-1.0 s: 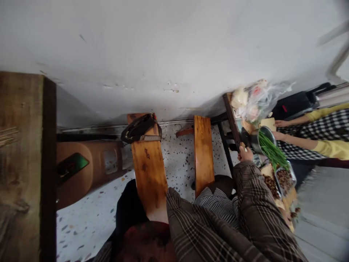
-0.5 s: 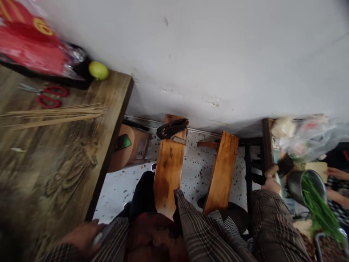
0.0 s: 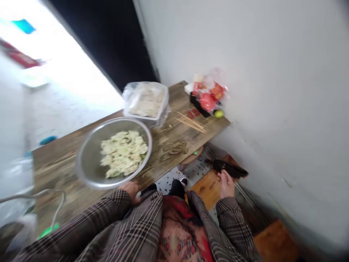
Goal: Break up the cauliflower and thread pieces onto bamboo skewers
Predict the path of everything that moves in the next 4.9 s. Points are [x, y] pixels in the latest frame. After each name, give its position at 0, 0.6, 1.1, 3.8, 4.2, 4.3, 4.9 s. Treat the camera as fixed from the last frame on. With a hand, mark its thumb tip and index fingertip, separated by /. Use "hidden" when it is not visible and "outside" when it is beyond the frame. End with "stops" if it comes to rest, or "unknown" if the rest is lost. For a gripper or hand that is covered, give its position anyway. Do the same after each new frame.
steel bowl of cauliflower: [113, 153] [109, 164] [106, 159] hidden [113, 161] stops
bamboo skewer: hidden hidden hidden hidden [127, 154] [131, 155] [115, 154]
cauliflower floret: hidden hidden hidden hidden hidden [113, 159] [103, 161]
left hand: [142, 199]/[141, 195] [69, 230]/[75, 222] [68, 189]/[71, 185] unknown
right hand: [223, 175]/[223, 173] [131, 176]/[140, 172] [129, 177]/[137, 175] [144, 129]/[146, 128] [126, 155]/[127, 156] [130, 156]/[132, 156] [116, 156]/[116, 154]

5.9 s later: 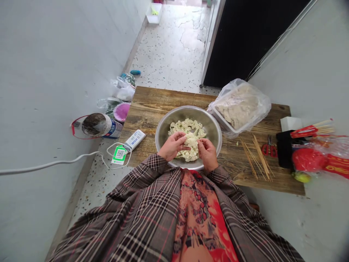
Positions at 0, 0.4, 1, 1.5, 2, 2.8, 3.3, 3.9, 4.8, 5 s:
bamboo skewer: [198, 141] [198, 139] [207, 132] [195, 139] [194, 140] [195, 140] [195, 144] [194, 147] [192, 153] [193, 153]
cauliflower floret: [191, 140] [192, 140] [188, 141] [188, 138] [188, 140] [188, 140] [186, 139] [188, 147] [185, 150] [187, 150]
left hand: [188, 138]/[186, 137] [191, 138]/[192, 136] [191, 136]/[190, 135] [190, 133]/[188, 131] [191, 134]/[189, 133] [190, 134]/[188, 132] [192, 138]/[190, 136] [193, 141]/[189, 142] [187, 141]/[186, 142] [188, 143]/[186, 145]
right hand: [198, 142]/[198, 142] [197, 142]/[195, 139] [207, 138]/[201, 132] [199, 149]/[193, 137] [198, 150]/[193, 137] [198, 149]/[193, 136] [199, 151]/[192, 142] [197, 151]/[191, 148] [194, 155]/[189, 154] [194, 155]/[190, 156]

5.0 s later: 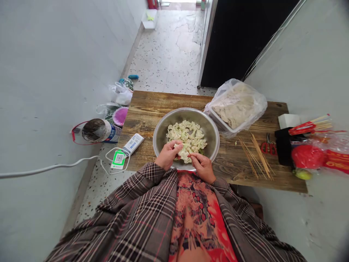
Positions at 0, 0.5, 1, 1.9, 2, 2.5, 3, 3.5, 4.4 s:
bamboo skewer: [190, 155] [189, 152] [192, 151] [199, 153] [199, 153] [195, 153] stops
cauliflower floret: [184, 153] [186, 155] [188, 154] [194, 152] [194, 152] [190, 154] stops
left hand: [184, 145]/[183, 147] [188, 150]/[186, 152] [190, 148]/[189, 149] [184, 139]/[183, 137] [183, 139]/[181, 137] [187, 137]/[184, 136] [185, 138]/[182, 137] [184, 139]/[181, 138] [185, 143]/[182, 143]
right hand: [191, 158]/[187, 158] [190, 155]/[188, 159] [193, 151]/[192, 157] [199, 152]/[198, 156] [198, 152]/[197, 157] [195, 153]/[194, 158] stops

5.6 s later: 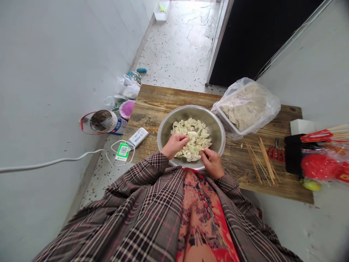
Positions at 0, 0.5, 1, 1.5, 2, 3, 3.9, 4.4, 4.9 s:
cauliflower floret: [195, 150] [196, 145] [198, 144] [198, 142] [201, 142] [200, 141] [195, 135] [194, 135] [191, 135]
cauliflower floret: [192, 136] [196, 139] [199, 137] [199, 136] [203, 136] [201, 135] [193, 131] [193, 131] [189, 132]
left hand: [191, 140]/[187, 146] [195, 142]/[190, 149] [197, 138]/[192, 145] [199, 138]/[195, 143] [203, 140]/[200, 144] [204, 139]/[201, 143] [195, 136]/[194, 138] [195, 135]/[193, 138] [192, 133]/[192, 136]
right hand: [200, 152]/[200, 157] [199, 148]/[200, 156] [197, 148]/[196, 152] [200, 148]/[196, 150] [201, 145]/[198, 150] [201, 145]/[198, 148] [239, 132]/[240, 133] [238, 128]/[241, 130] [255, 138]/[257, 140]

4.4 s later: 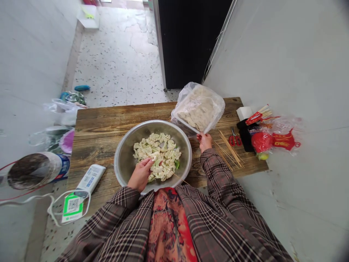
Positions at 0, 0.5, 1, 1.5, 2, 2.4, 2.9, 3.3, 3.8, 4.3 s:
white food tray in a plastic bag: [198, 109] [204, 115] [205, 118] stops
bamboo skewer: [172, 172] [170, 174] [164, 169] [181, 161] [180, 164] [180, 164] [172, 168] [169, 172] stops
cauliflower floret: [158, 159] [153, 161] [158, 164] [177, 159] [176, 162] [176, 162] [167, 166] [164, 170] stops
cauliflower floret: [155, 155] [151, 157] [155, 159] [179, 152] [179, 155] [179, 155] [169, 158] [165, 164] stops
cauliflower floret: hidden hidden hidden hidden [164, 165] [163, 166] [145, 158] [146, 161] [145, 164] [151, 165]
left hand: [157, 160]/[157, 162] [154, 159]/[156, 160] [155, 162]/[156, 166] [149, 161]/[153, 160] [163, 170]/[168, 168] [164, 168]/[163, 171] [148, 164]/[146, 159] [151, 168]/[150, 155] [145, 163]/[146, 155] [148, 165]/[151, 160]
right hand: [201, 132]/[203, 133] [216, 138]/[219, 139] [165, 176]/[162, 173] [180, 165]/[179, 159] [179, 168]/[179, 162] [179, 168]/[178, 163] [172, 174]/[170, 168] [170, 178]/[167, 174] stops

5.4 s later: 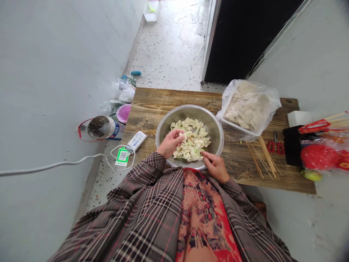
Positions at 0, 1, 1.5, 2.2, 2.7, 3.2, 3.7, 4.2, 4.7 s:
bamboo skewer: [202, 153] [201, 152] [200, 151] [194, 150] [196, 152] [203, 150] [210, 148] [206, 148] [203, 152]
cauliflower floret: [197, 150] [197, 149] [196, 149] [191, 148] [193, 150] [200, 148] [206, 146] [202, 146] [198, 149]
cauliflower floret: [199, 144] [199, 144] [198, 143] [194, 143] [195, 145] [203, 143] [211, 141] [207, 141] [202, 144]
cauliflower floret: [187, 136] [188, 137] [188, 138] [189, 141] [192, 145] [198, 142] [204, 140] [200, 140] [195, 144]
cauliflower floret: hidden hidden hidden hidden hidden hidden [190, 137] [184, 132] [191, 134]
left hand: [186, 137]/[184, 134] [188, 141]/[185, 138] [189, 143]/[187, 140] [191, 139]/[188, 144] [190, 142]/[190, 144] [184, 144]/[186, 142] [189, 144]/[189, 146] [187, 133]/[187, 132] [190, 139]/[190, 135]
right hand: [204, 158]/[199, 153] [203, 157]/[199, 153] [201, 155]/[197, 152] [196, 153]/[192, 152] [198, 154]/[193, 154] unknown

